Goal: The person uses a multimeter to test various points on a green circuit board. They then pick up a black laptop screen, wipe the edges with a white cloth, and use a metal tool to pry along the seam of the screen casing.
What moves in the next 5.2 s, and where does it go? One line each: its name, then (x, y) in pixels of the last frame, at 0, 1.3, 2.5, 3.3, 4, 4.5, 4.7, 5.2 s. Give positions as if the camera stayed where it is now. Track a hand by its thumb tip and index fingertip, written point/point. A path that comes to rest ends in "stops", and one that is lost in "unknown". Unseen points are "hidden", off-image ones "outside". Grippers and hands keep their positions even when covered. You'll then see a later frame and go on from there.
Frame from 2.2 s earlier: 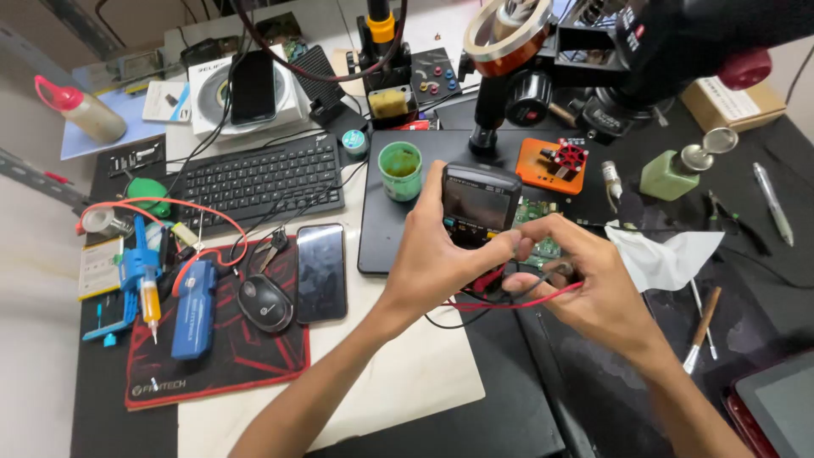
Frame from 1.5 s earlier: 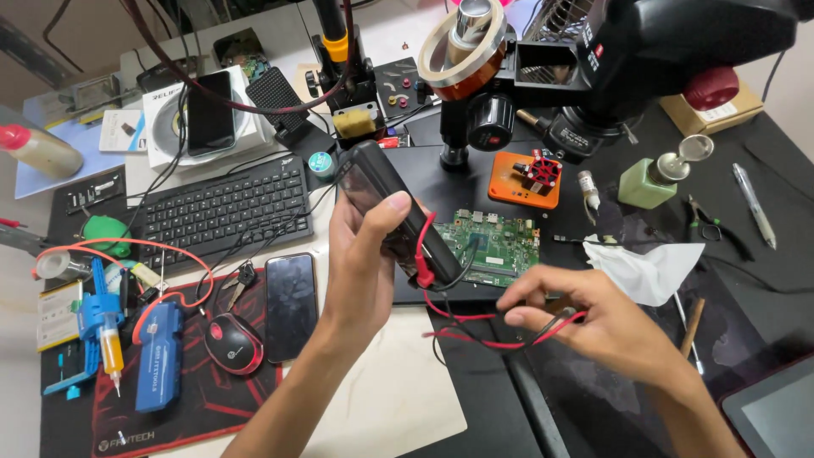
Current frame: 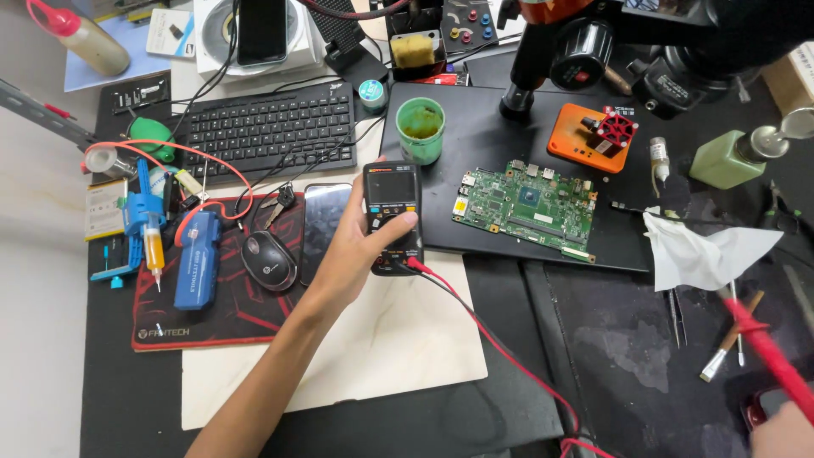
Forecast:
black digital multimeter: (393, 216) (471, 238) (468, 235) (459, 235) (442, 233) (405, 218) (407, 220) (413, 223)
red test probe: (763, 346) (514, 234) (507, 232) (500, 245) (599, 220) (600, 245) (593, 245) (589, 254)
black test probe: hidden (524, 283) (519, 291) (510, 303) (617, 289) (654, 299) (649, 298) (638, 304)
left hand: (410, 215)/(390, 166) (469, 259)/(451, 179) (469, 254)/(444, 181) (463, 247)/(440, 182) (450, 222)/(441, 176) (415, 198)/(388, 168) (413, 197)/(385, 172) (425, 212)/(400, 174)
right hand: (694, 362)/(716, 332) (503, 272)/(503, 261) (483, 263)/(504, 271) (473, 272)/(491, 281) (565, 258)/(592, 256) (629, 265)/(616, 263) (623, 262)/(612, 267) (616, 271)/(607, 277)

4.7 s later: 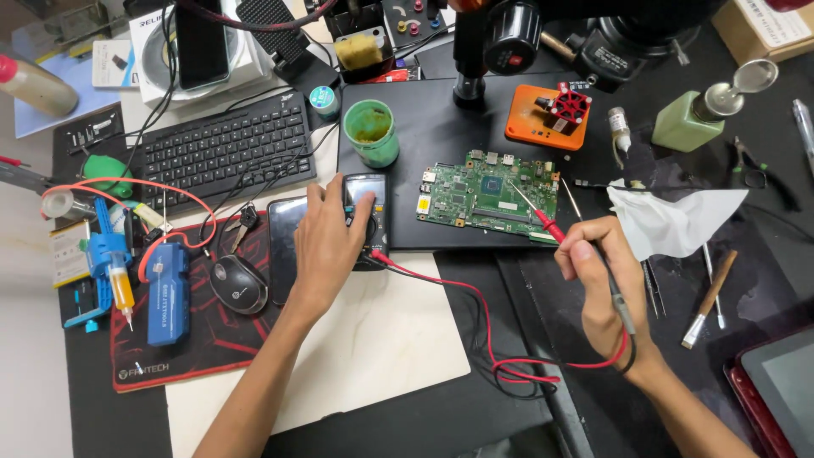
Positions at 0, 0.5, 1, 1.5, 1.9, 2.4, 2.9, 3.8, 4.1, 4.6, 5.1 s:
black digital multimeter: (368, 220) (372, 224) (368, 227) (395, 244) (431, 259) (417, 259) (375, 242) (334, 186) (361, 165) (360, 165) (365, 173)
red test probe: (551, 228) (549, 237) (549, 240) (535, 239) (497, 248) (472, 256) (460, 187) (412, 100) (415, 84) (422, 110) (512, 188)
black test probe: (609, 277) (601, 284) (602, 284) (567, 300) (528, 314) (501, 307) (481, 237) (408, 140) (410, 119) (442, 145) (559, 220)
green plastic cup: (370, 132) (370, 132) (370, 132) (370, 132) (370, 132) (370, 132) (370, 132) (375, 121) (385, 91) (390, 97) (390, 97)
left hand: (369, 196)/(338, 173) (382, 211)/(353, 173) (384, 216)/(361, 174) (409, 248)/(382, 181) (435, 270)/(422, 187) (415, 265)/(406, 202) (381, 252)/(366, 181) (370, 188)/(304, 141) (394, 169)/(327, 123) (378, 163)/(324, 122) (459, 220)/(452, 171)
right hand: (581, 244)/(572, 248) (576, 253)/(569, 259) (573, 253)/(566, 259) (527, 271)/(529, 273) (473, 294)/(479, 269) (458, 301)/(456, 278) (453, 231)/(442, 206) (364, 153)/(406, 123) (376, 116)/(414, 94) (417, 119)/(429, 130) (529, 200)/(545, 203)

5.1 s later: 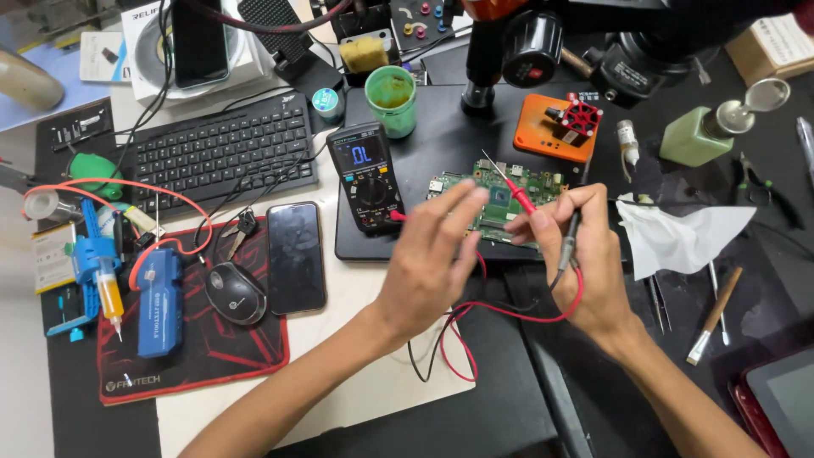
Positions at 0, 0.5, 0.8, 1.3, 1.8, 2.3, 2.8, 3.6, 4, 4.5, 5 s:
red test probe: (523, 201) (550, 192) (503, 172) (511, 193) (506, 195) (491, 192) (522, 202) (522, 215) stops
black test probe: (570, 235) (680, 269) (686, 240) (602, 261) (595, 261) (634, 236) (647, 220) (625, 235) (622, 236) stops
left hand: (469, 232)/(467, 185) (539, 197)/(565, 164) (514, 179)/(526, 150) (521, 195)/(536, 179) (512, 194)/(528, 188) (505, 192)/(504, 185) (542, 204)/(546, 191) (542, 212)/(546, 198) stops
right hand: (541, 215)/(555, 217) (611, 240)/(661, 251) (702, 245)/(693, 212) (590, 247)/(593, 228) (586, 236)/(586, 222) (610, 213)/(625, 190) (604, 212)/(602, 200) (582, 219)/(594, 209) (580, 218)/(591, 210) stops

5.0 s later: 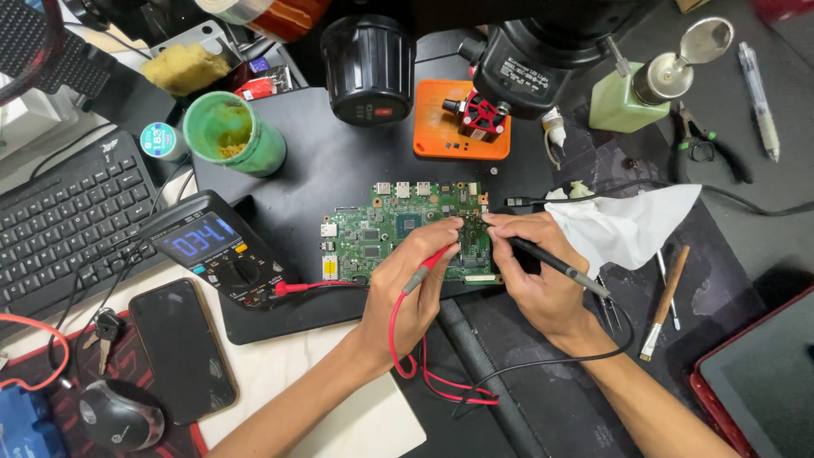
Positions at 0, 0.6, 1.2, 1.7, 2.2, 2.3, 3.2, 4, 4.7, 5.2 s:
black test probe: (544, 257) (546, 255) (542, 257) (542, 253) (545, 254) (547, 256) (558, 250) (557, 253) (557, 245) (556, 245)

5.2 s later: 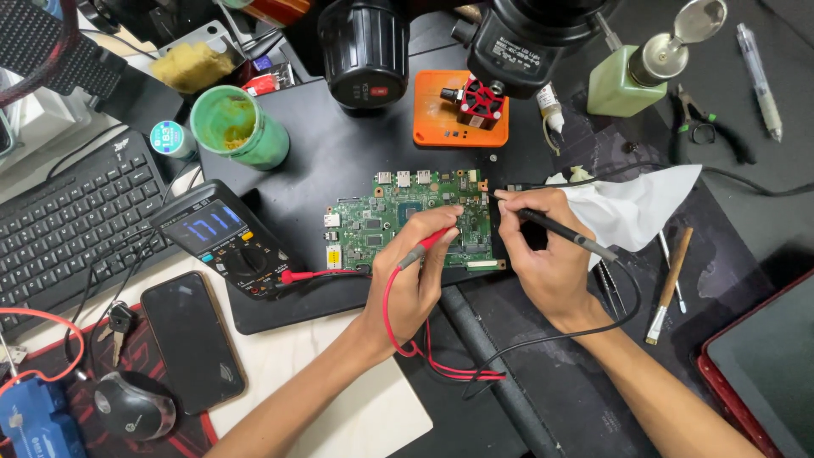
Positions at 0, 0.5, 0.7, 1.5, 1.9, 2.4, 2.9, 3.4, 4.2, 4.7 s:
red test probe: (429, 242) (431, 243) (431, 247) (437, 245) (416, 222) (361, 191) (372, 192) (375, 197) stops
left hand: (450, 234)/(450, 220) (455, 235)/(454, 221) (458, 238)/(458, 221) (462, 240)/(465, 222) (439, 221)/(445, 205) (383, 188)/(384, 179) (396, 188)/(399, 182) (400, 193)/(401, 182) stops

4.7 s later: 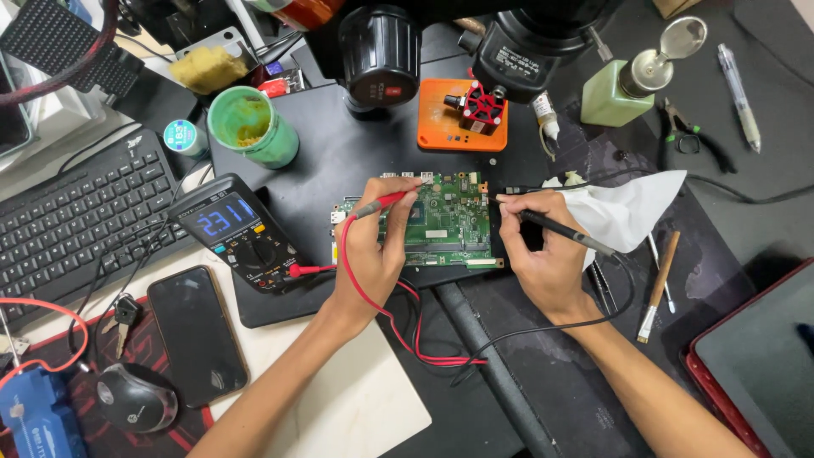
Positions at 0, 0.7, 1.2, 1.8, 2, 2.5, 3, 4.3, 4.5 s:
black test probe: (557, 228) (554, 224) (552, 222) (561, 249) (554, 261) (535, 241) (535, 238) (543, 239) (543, 237)
right hand: (506, 213)/(514, 205) (505, 212)/(512, 205) (505, 212)/(513, 205) (501, 223)/(515, 219) (490, 238)/(503, 233) (485, 220)/(489, 215) (483, 221)/(486, 216) (490, 221)/(500, 216) (490, 220)/(499, 214)

